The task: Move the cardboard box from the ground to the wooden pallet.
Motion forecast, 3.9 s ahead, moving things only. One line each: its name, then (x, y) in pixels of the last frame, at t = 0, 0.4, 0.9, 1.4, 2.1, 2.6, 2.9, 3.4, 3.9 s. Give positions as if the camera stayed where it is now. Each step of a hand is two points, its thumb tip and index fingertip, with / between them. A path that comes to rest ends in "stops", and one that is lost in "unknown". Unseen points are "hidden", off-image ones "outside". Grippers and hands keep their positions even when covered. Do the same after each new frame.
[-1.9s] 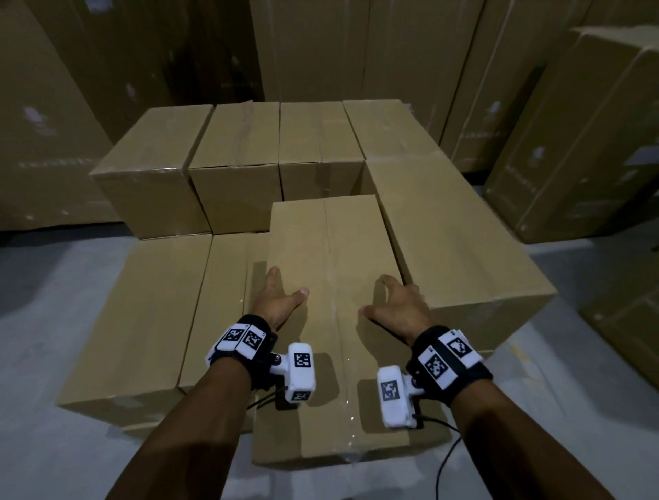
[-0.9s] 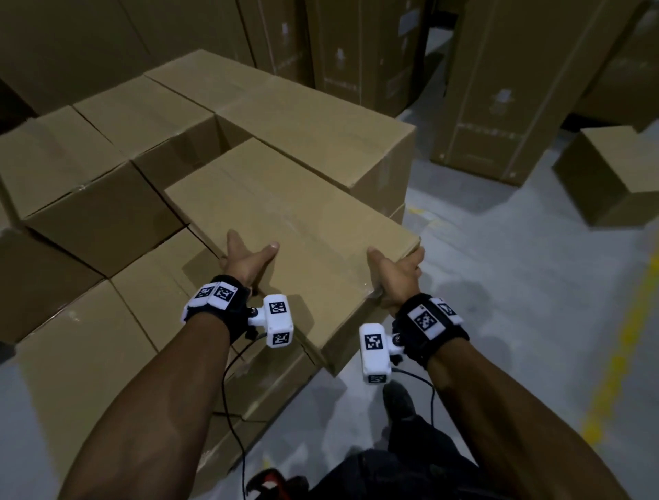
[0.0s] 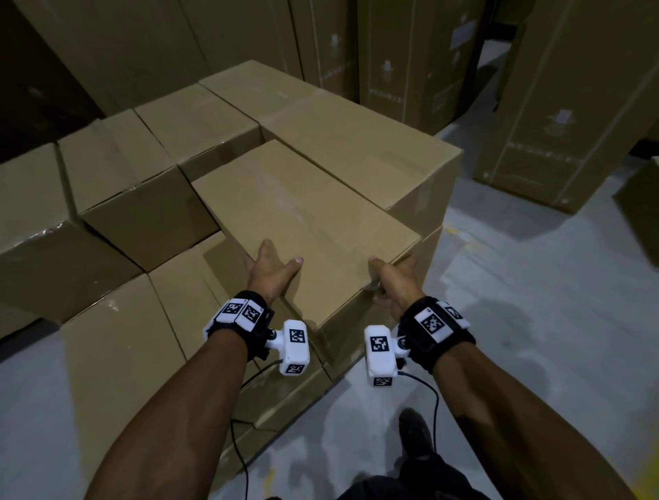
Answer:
brown cardboard box: (304, 232) (289, 217) (287, 212) (283, 209) (283, 209) (290, 212) (288, 218) stops
left hand: (297, 259)/(265, 241) (295, 255)/(263, 238) (290, 250)/(261, 234) (286, 247)/(258, 232) (287, 246)/(264, 234) (307, 297)/(303, 257) (321, 319)/(310, 278) (351, 358)/(325, 334) (334, 344)/(305, 338)
right hand: (369, 260)/(402, 256) (348, 244)/(383, 240) (344, 238)/(382, 235) (339, 234)/(380, 232) (337, 234)/(370, 233) (379, 277)/(389, 258) (396, 290)/(401, 270) (418, 293)/(411, 277) (391, 287)/(391, 273)

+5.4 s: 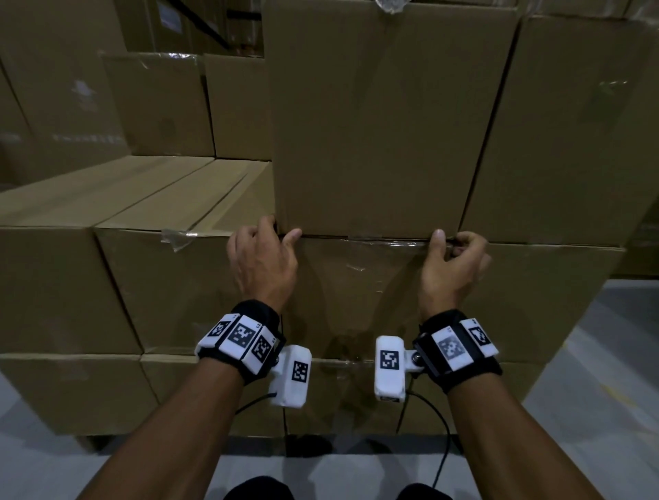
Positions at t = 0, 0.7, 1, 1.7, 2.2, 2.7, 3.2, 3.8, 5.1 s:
brown cardboard box: (381, 124) (378, 126) (376, 124) (355, 148) (355, 148) (355, 148) (355, 148) (355, 148) hidden
left hand: (293, 227)/(273, 223) (295, 229)/(274, 221) (296, 229)/(274, 224) (293, 249)/(272, 238) (347, 143)/(321, 156) (569, 107)/(507, 120) unknown
right hand: (441, 229)/(456, 234) (435, 234)/(455, 237) (435, 234)/(455, 235) (431, 251)/(451, 248) (595, 161)/(577, 181) outside unknown

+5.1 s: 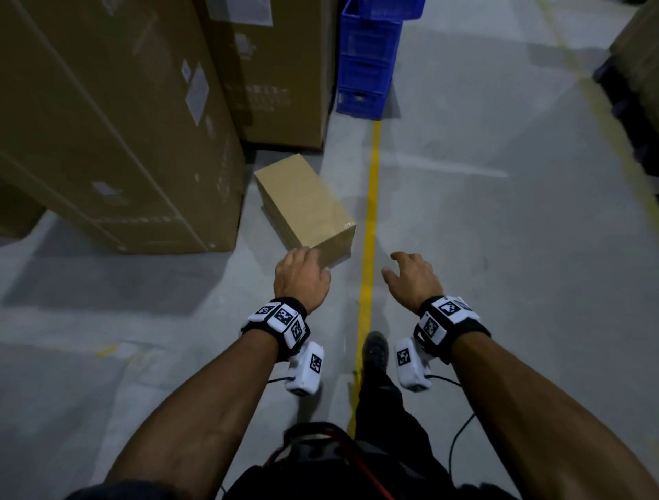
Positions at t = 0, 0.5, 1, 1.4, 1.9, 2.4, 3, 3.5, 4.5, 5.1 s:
brown cardboard box: (306, 208) (306, 208) (306, 208) (306, 208) (303, 213) (319, 203) (349, 202) (351, 203) (308, 129) (304, 135)
left hand: (324, 269)/(314, 255) (309, 172)/(296, 171) (288, 164)/(273, 167) (288, 188)/(271, 189) (301, 206)/(274, 208) (317, 191)/(301, 182) (335, 194)/(324, 184) (342, 195)/(323, 185) (287, 109)/(261, 86) (320, 121)/(271, 102)
right hand: (386, 268)/(396, 255) (356, 163)/(360, 159) (335, 157)/(342, 154) (321, 184)/(329, 177) (323, 205)/(333, 199) (341, 203)/(352, 201) (364, 185)/(370, 179) (361, 192)/(372, 177) (322, 111)/(340, 90) (347, 111)/(345, 73)

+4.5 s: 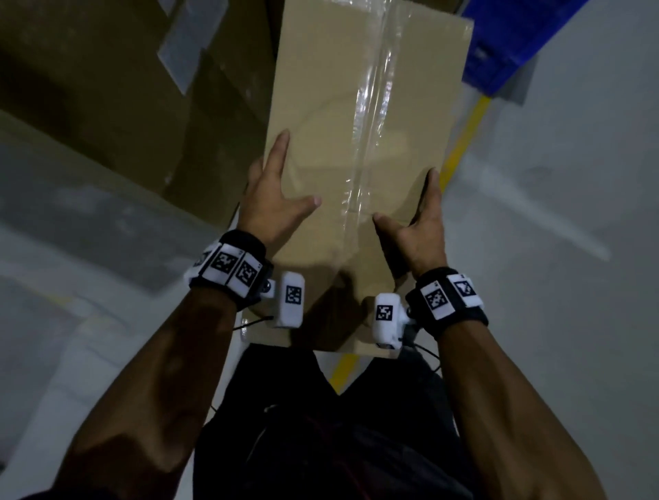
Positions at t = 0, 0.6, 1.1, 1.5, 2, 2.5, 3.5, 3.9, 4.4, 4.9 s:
brown cardboard box: (357, 175) (336, 287) outside outside outside outside hidden hidden hidden outside
left hand: (315, 198)/(280, 128) (324, 414)/(209, 391) outside outside unknown
right hand: (380, 214)/(437, 171) (406, 355)/(450, 255) outside outside unknown

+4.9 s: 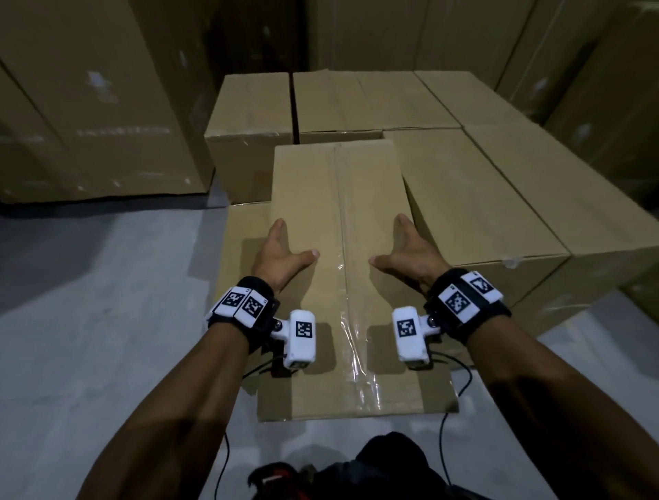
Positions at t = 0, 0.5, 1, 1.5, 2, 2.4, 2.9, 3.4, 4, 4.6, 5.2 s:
brown cardboard box: (345, 268) (351, 257) (346, 251) (346, 253) (355, 254) (356, 243) (362, 233) (367, 232) (363, 215) (362, 216) (359, 220)
left hand: (316, 251)/(278, 219) (324, 228)/(289, 206) (326, 215)/(293, 200) (327, 213)/(295, 198) (333, 215)/(305, 198) (335, 225)/(308, 205) (335, 254)/(297, 228) (338, 251)/(299, 226) (339, 228)/(306, 213) (334, 244)/(317, 226) (328, 321)/(321, 279)
right hand: (374, 259)/(403, 215) (373, 233)/(399, 193) (372, 219)/(394, 186) (370, 217)/(393, 188) (386, 226)/(397, 216) (394, 244)/(403, 229) (394, 282)/(405, 261) (370, 313)/(386, 267) (365, 284)/(381, 244) (379, 282)/(392, 250) (420, 321)/(438, 291)

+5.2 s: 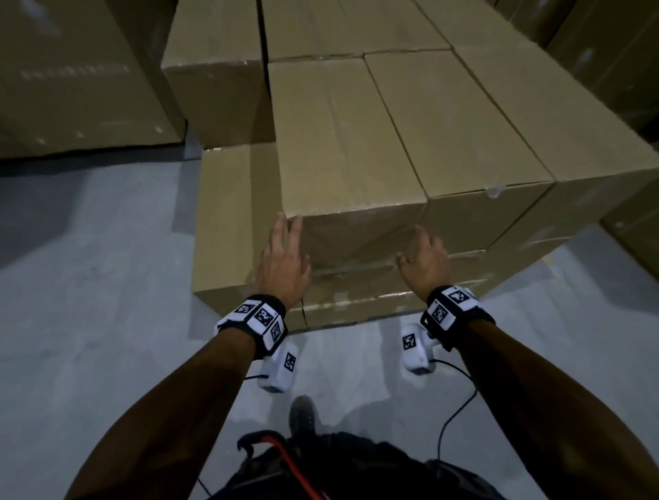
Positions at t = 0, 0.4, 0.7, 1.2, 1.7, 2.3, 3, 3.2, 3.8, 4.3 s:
brown cardboard box: (342, 155) (342, 155) (342, 155) (351, 157) (353, 163) (353, 174) (352, 188) (353, 192) (351, 207) (351, 207)
left hand: (306, 260)/(296, 217) (320, 289)/(302, 262) (320, 276)/(294, 256) (311, 273)/(292, 263) (312, 273)/(291, 261) (313, 272)/(290, 260) (312, 271)/(292, 264) (312, 271)/(295, 265) (312, 270)/(296, 267) (314, 276)/(299, 275)
right hand: (400, 255)/(418, 225) (404, 271)/(417, 258) (396, 261)/(412, 247) (387, 258)/(402, 252) (385, 259)/(398, 251) (385, 258)/(398, 252) (386, 260)/(398, 252) (386, 258)/(404, 249) (387, 257)/(405, 250) (384, 264)/(402, 253)

